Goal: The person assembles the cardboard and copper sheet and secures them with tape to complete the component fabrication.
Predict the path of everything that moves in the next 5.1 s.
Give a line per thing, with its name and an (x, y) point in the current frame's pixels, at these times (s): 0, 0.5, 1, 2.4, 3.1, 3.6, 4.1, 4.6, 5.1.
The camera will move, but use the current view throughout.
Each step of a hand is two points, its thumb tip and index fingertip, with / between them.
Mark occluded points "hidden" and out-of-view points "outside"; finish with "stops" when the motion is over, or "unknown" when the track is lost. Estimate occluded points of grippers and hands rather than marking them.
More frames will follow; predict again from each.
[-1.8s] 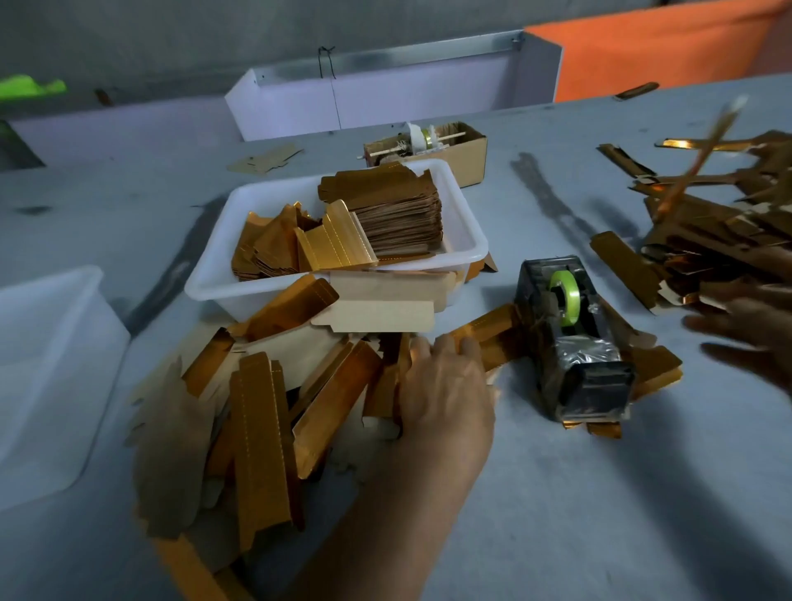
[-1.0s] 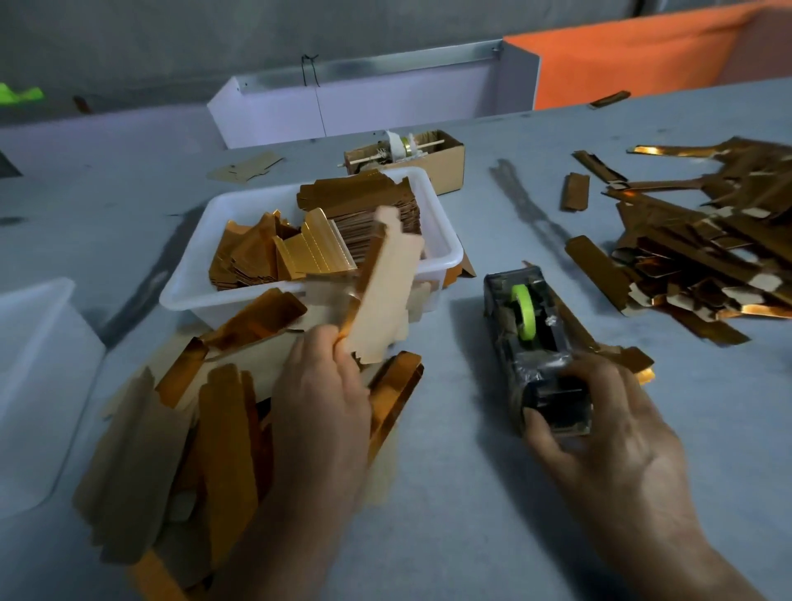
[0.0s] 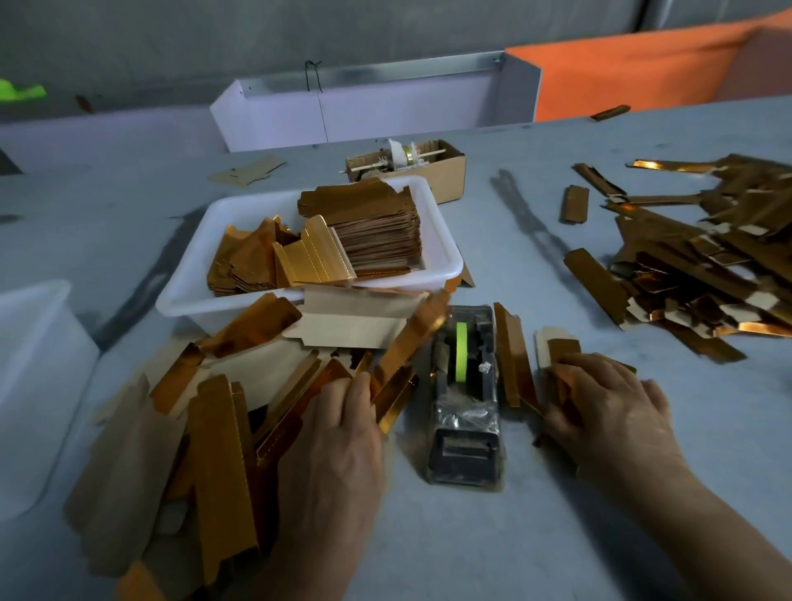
black tape dispenser with green roll: (464, 395) (464, 395) (464, 395) (464, 395) (464, 395) (464, 395) (464, 395) (464, 395) (469, 375)
gold foil cardboard blank: (557, 366) (535, 358) (576, 381) (478, 433) (490, 406) (475, 447) (480, 446) (391, 438) (410, 435)
gold foil cardboard blank: (411, 337) (414, 351) (391, 330) stops
left hand: (377, 426)/(369, 396) (375, 430)/(371, 394) (402, 412)/(355, 355) (477, 428)/(460, 340) (504, 469)/(536, 431) (491, 472)/(498, 430) (506, 508)/(487, 420) (387, 440)/(398, 406) (413, 434)/(419, 397)
right hand: (533, 392)/(540, 351) (534, 367)/(527, 305) (614, 442)/(590, 377) (510, 475)/(506, 442) (496, 480)/(519, 407) (610, 434)/(560, 390) (475, 502)/(473, 436) (418, 476)/(520, 368) (482, 399)/(481, 397)

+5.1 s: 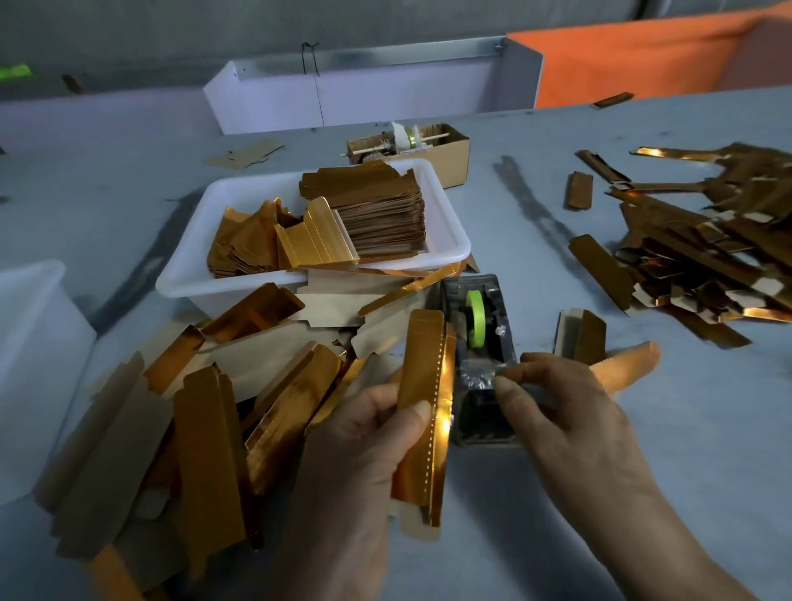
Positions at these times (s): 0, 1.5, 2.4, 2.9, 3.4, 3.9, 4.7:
black tape dispenser with green roll: (480, 357) (464, 347) stops
gold foil cardboard blank: (424, 415) (491, 408) (493, 432) (497, 443) (494, 427) (464, 467) (658, 275)
gold foil cardboard blank: (622, 368) (592, 343) stops
left hand: (428, 414)/(432, 377) (494, 395)/(502, 387) (503, 407)/(513, 395) (513, 406)/(519, 407) (502, 401)/(510, 415) (507, 451)/(484, 443) (455, 431)/(482, 421)
right hand: (493, 382)/(491, 380) (504, 420)/(506, 438) (534, 457)/(493, 419) (498, 438)/(530, 397) (489, 435)/(527, 396) (510, 483)/(504, 492) (660, 287)/(681, 284)

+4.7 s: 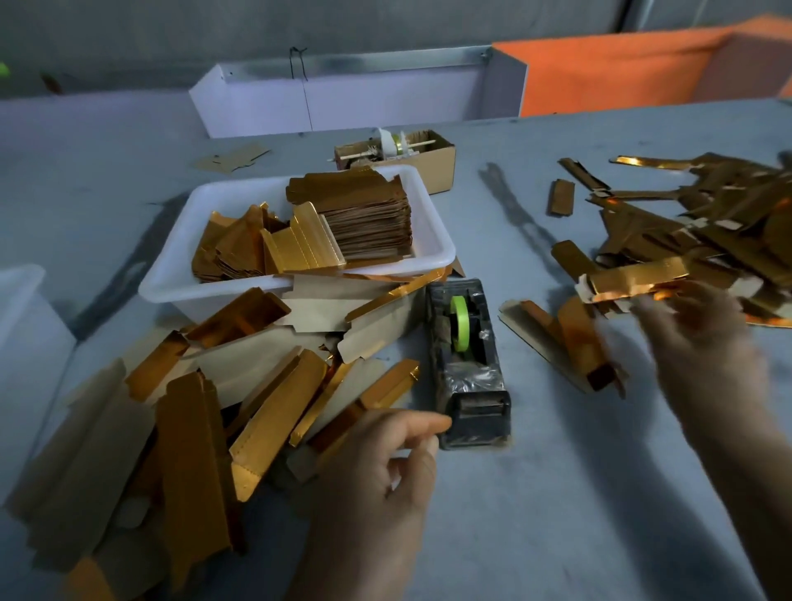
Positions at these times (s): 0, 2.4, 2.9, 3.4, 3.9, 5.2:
gold foil cardboard blank: (588, 343) hidden (473, 386) (436, 378) (397, 391) (452, 447)

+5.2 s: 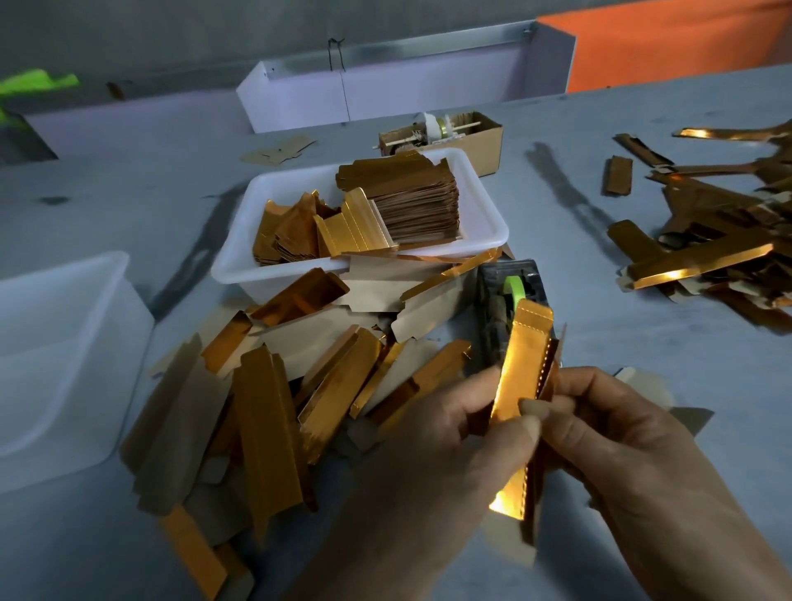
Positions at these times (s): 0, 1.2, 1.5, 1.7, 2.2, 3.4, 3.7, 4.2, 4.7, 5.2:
gold foil cardboard blank: (522, 415) (458, 400) (486, 393) (481, 396) (523, 380) (535, 387) (541, 382) (542, 385) (517, 461) (495, 454)
left hand: (543, 417)/(570, 399) (483, 401)/(481, 384) (507, 391)/(508, 373) (504, 390)/(502, 373) (543, 379)/(542, 361) (550, 393)/(535, 374) (560, 402)/(556, 392) (560, 414)/(559, 401) (525, 459)/(530, 456) (501, 466)/(505, 460)
right hand: (549, 432)/(518, 405) (528, 347)/(534, 379) (531, 334)/(528, 354) (555, 333)/(554, 359) (530, 394)/(532, 409) (584, 412)/(558, 343) (572, 411)/(572, 362) (557, 418)/(559, 387) (535, 476)/(548, 442) (500, 489)/(512, 491)

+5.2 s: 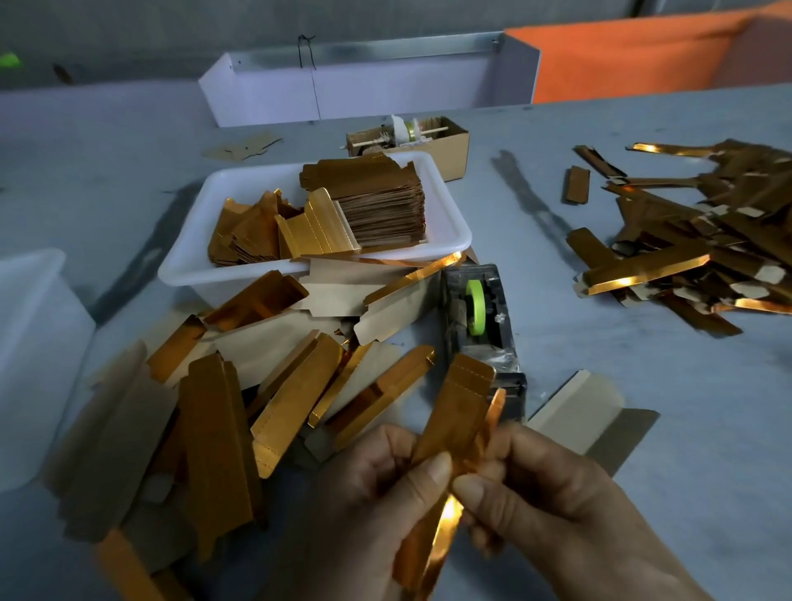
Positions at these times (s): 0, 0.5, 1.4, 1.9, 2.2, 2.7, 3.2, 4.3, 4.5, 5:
gold foil cardboard blank: (448, 465) (568, 357) (667, 326) stops
gold foil cardboard blank: (592, 424) (592, 424) (601, 481) (475, 432) (471, 444) (493, 450) (472, 475) (457, 414) (450, 415) (482, 406)
left hand: (455, 476)/(460, 468) (474, 394)/(484, 385) (559, 465)/(551, 439) (452, 393)/(469, 394) (459, 399)/(478, 414) (455, 417)/(476, 416) (502, 473)/(467, 447) (443, 387)/(463, 400) (438, 386)/(457, 397) (474, 371)/(479, 379)
right hand: (453, 499)/(467, 500) (597, 378)/(576, 386) (679, 456)/(611, 345) (513, 419)/(471, 425) (499, 457)/(484, 434) (498, 437)/(500, 434) (470, 451)/(472, 426) (487, 335)/(485, 353) (503, 351)/(503, 375) (489, 402)/(495, 420)

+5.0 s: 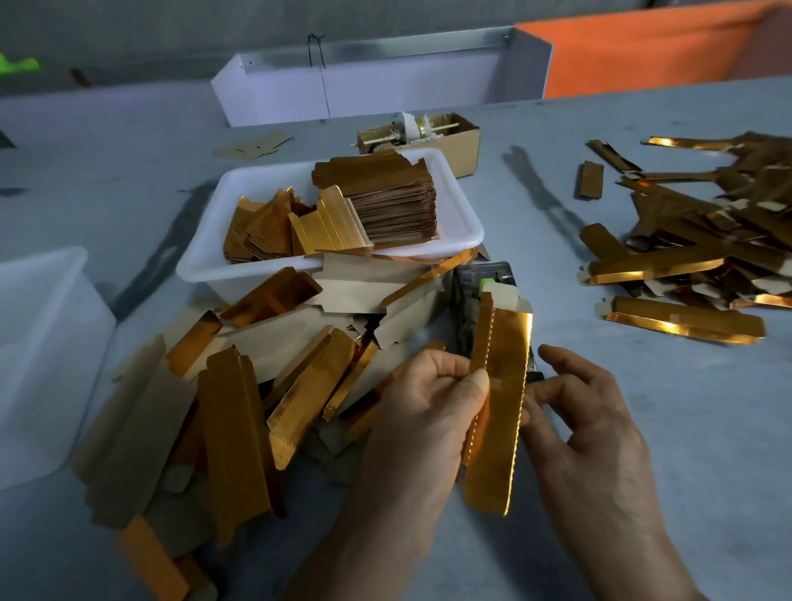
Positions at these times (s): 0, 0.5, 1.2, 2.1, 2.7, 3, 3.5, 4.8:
gold foil cardboard blank: (497, 399) (492, 400) (508, 433) (525, 437) (516, 438) (496, 458) (654, 268) (655, 271)
gold foil cardboard blank: (387, 393) (387, 393) (387, 393) (387, 393) (387, 393) (387, 393) (390, 360) (469, 436)
left hand: (488, 366)/(493, 373) (484, 371)/(489, 374) (495, 399)/(508, 389) (494, 382)/(514, 390) (487, 396)/(496, 398) (486, 398)/(448, 342) (382, 364)/(375, 361) (461, 396)/(480, 410)
right hand: (503, 397)/(508, 415) (568, 377)/(560, 389) (531, 426)/(489, 407) (491, 398)/(536, 368) (498, 447)/(476, 399) (518, 454)/(472, 407) (690, 281)/(687, 271) (468, 420)/(470, 429)

